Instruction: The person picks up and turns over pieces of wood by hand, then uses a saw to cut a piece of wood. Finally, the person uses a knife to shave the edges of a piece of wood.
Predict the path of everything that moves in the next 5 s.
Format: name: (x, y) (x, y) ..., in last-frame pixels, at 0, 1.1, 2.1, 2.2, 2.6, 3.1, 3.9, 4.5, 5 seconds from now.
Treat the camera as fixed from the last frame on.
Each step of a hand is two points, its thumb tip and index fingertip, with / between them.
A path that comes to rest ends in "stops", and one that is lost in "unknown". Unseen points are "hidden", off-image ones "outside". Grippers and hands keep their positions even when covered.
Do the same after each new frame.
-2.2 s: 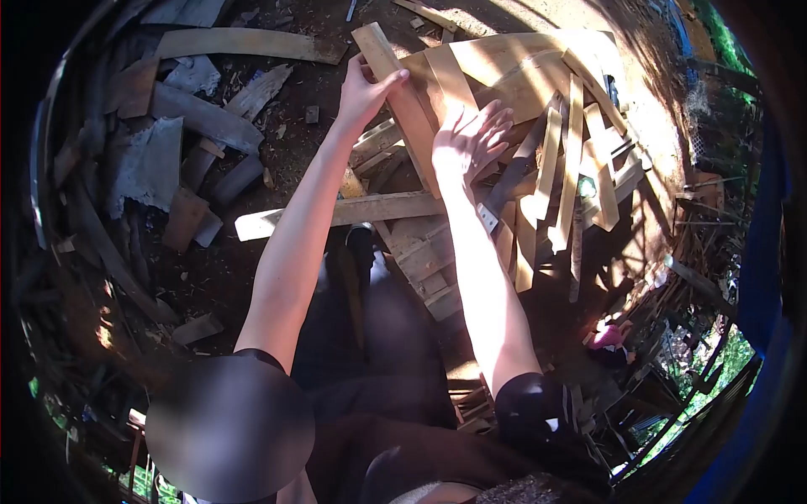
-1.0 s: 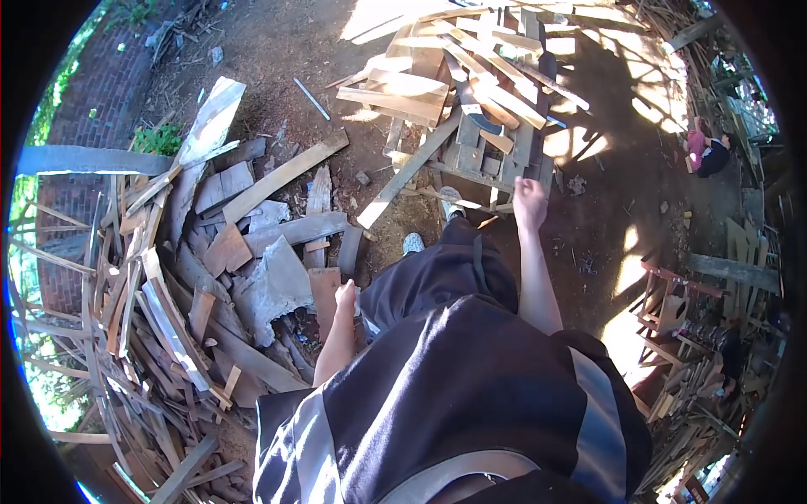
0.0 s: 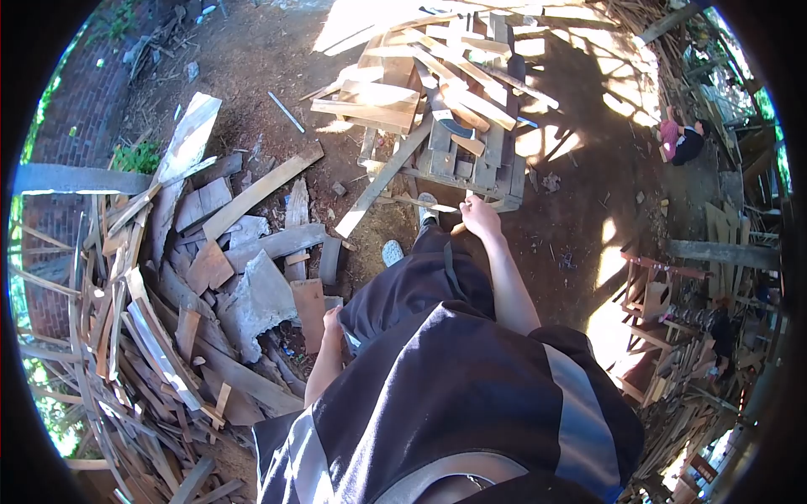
hand saw with black handle: (438, 105) (438, 105) (434, 96) (434, 96) (432, 94) (432, 95) (431, 94) (430, 92) (420, 83)
left hand: (341, 301)/(343, 303) (372, 222)/(367, 231) (356, 117)/(357, 126) (353, 120)/(355, 130) (352, 116)/(351, 126) (371, 118)/(370, 122) stops
right hand: (462, 205)/(468, 201) (494, 167)/(498, 171) (450, 142)/(462, 129) (449, 141)/(463, 129) (442, 134)/(456, 121) (443, 133)/(453, 119) (443, 132)/(453, 118) (442, 132)/(453, 119) (425, 116)/(427, 113)

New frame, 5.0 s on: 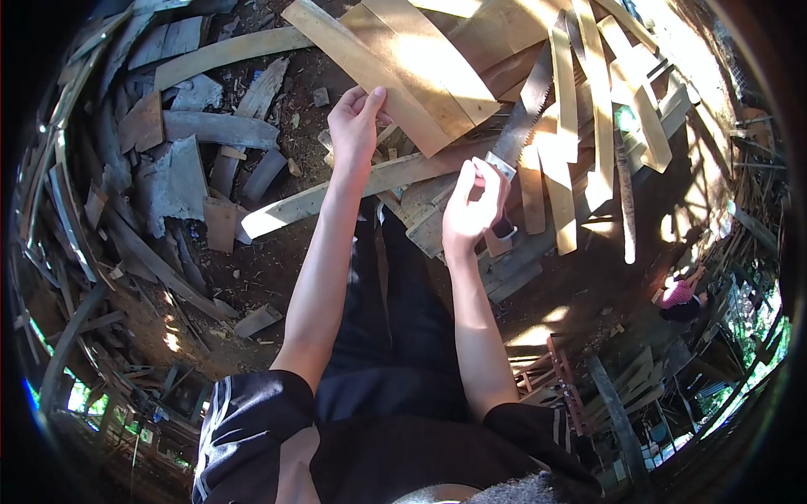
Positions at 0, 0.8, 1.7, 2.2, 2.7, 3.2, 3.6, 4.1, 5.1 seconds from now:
right hand: (472, 166)/(481, 161) (454, 135)/(449, 146) (462, 135)/(473, 140) (412, 121)/(416, 96) (410, 122)/(414, 97) (464, 112)/(483, 96) (469, 148)/(465, 146) (455, 133)/(451, 143) (453, 133)/(449, 145)

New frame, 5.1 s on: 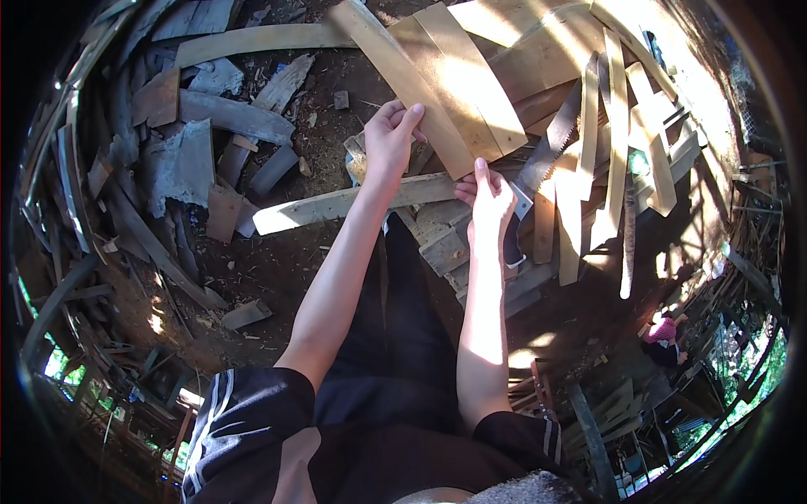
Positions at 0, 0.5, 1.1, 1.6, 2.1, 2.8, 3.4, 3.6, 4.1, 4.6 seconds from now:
left hand: (421, 106)/(421, 106) (421, 107)/(420, 107) (419, 102)/(417, 102) (404, 91)/(404, 92) stops
right hand: (481, 159)/(475, 170) (482, 160)/(474, 169) (483, 161)/(474, 170) (482, 161)/(474, 169) (482, 161)/(475, 169) (490, 164)/(476, 170) (483, 165)/(476, 170) (483, 165)/(476, 169) (481, 164)/(476, 170) (494, 160)/(502, 170)

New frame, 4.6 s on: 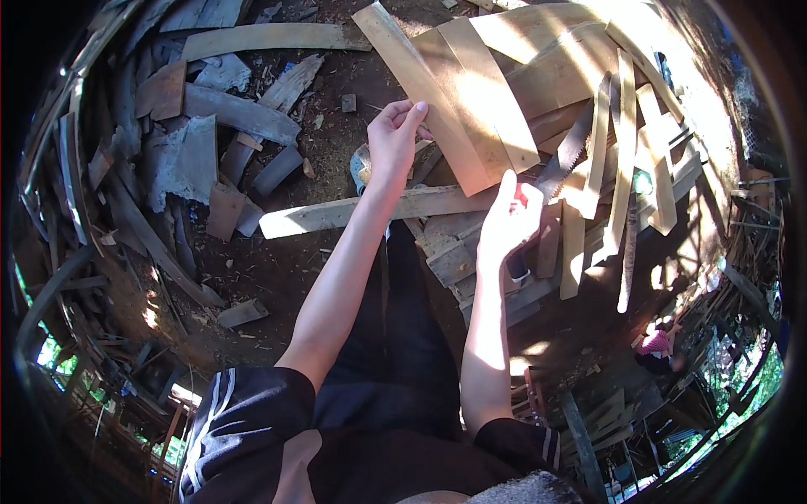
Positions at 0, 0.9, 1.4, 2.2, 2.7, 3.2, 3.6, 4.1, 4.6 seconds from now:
wide light wooden slat: (426, 97) (419, 85) (417, 82) (427, 100) stops
right hand: (507, 178)/(514, 188) (470, 102)/(504, 78) (471, 102)/(503, 78) (513, 193)/(512, 190) (491, 189)/(486, 189) (491, 184)/(486, 188) stops

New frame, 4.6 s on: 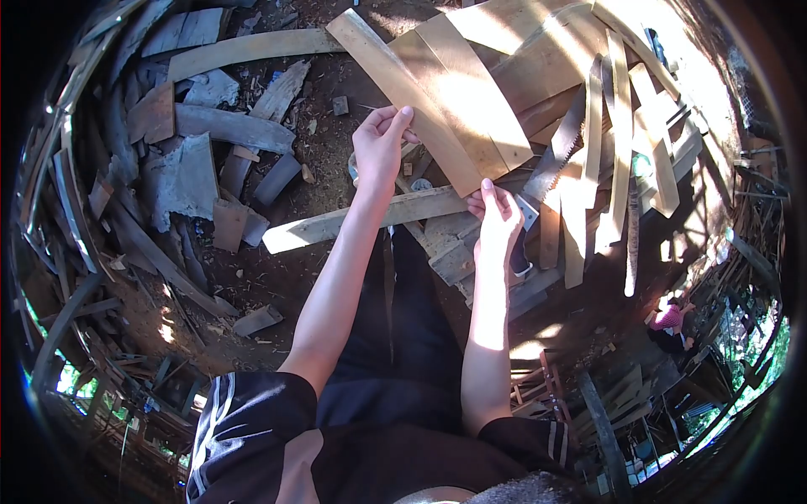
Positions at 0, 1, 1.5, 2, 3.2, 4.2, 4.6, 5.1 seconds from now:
wide light wooden slat: (411, 101) (412, 102) (412, 101) (409, 97) (396, 74) (412, 83) (420, 89) (421, 91)
hand saw with black handle: (550, 164) (549, 165) (550, 161) (566, 172) (420, 112) (437, 107) (447, 97) (492, 59)
left hand: (410, 108)/(410, 112) (409, 109)/(409, 113) (417, 104)/(419, 114) (413, 102)/(413, 111) (422, 114)/(428, 115) (430, 111)/(429, 113) (427, 107)/(424, 114) (429, 107)/(422, 115)
right hand: (487, 181)/(482, 186) (522, 222)/(536, 224) (503, 222)/(537, 218) (514, 225)/(538, 229) (415, 214)/(454, 167) (419, 199)/(449, 152) (408, 201)/(450, 155) (447, 210)/(506, 155)

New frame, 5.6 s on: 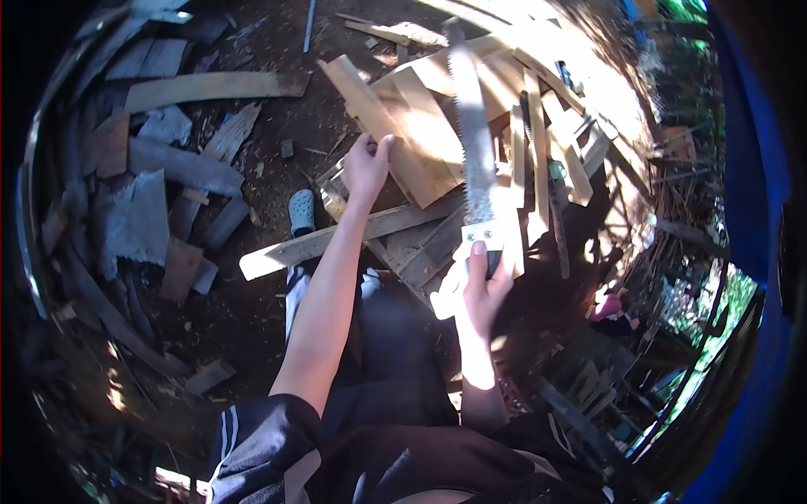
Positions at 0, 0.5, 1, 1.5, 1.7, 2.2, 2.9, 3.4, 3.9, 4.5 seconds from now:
wide light wooden slat: (382, 130) (430, 154) (526, 139) (550, 140) stops
hand saw with black handle: (477, 151) (457, 196) (555, 273) (554, 279) (548, 272) (532, 253) (464, 178) (455, 172) (473, 154) (504, 165)
narrow light wooden slat: (518, 154) (518, 154) (518, 154) (516, 159) (514, 158) (566, 148) (465, 204) (461, 214) (455, 226) (473, 248)
left hand: (391, 137)/(381, 143) (376, 137)/(370, 141) (490, 103)/(461, 88) (512, 161)/(499, 153) (511, 157)/(500, 154) (548, 158)/(542, 150) (449, 217)/(443, 199) (445, 253)/(441, 219) (442, 253)/(437, 223) (460, 283)/(441, 234)
right hand: (477, 248)/(497, 220) (477, 298)/(501, 274) (527, 329)/(536, 324) (524, 334)/(535, 331) (517, 329)/(529, 328) (505, 320)/(525, 314) (460, 258)/(488, 243) (451, 260)/(477, 239) (483, 247)/(506, 225) (552, 209)/(559, 205)

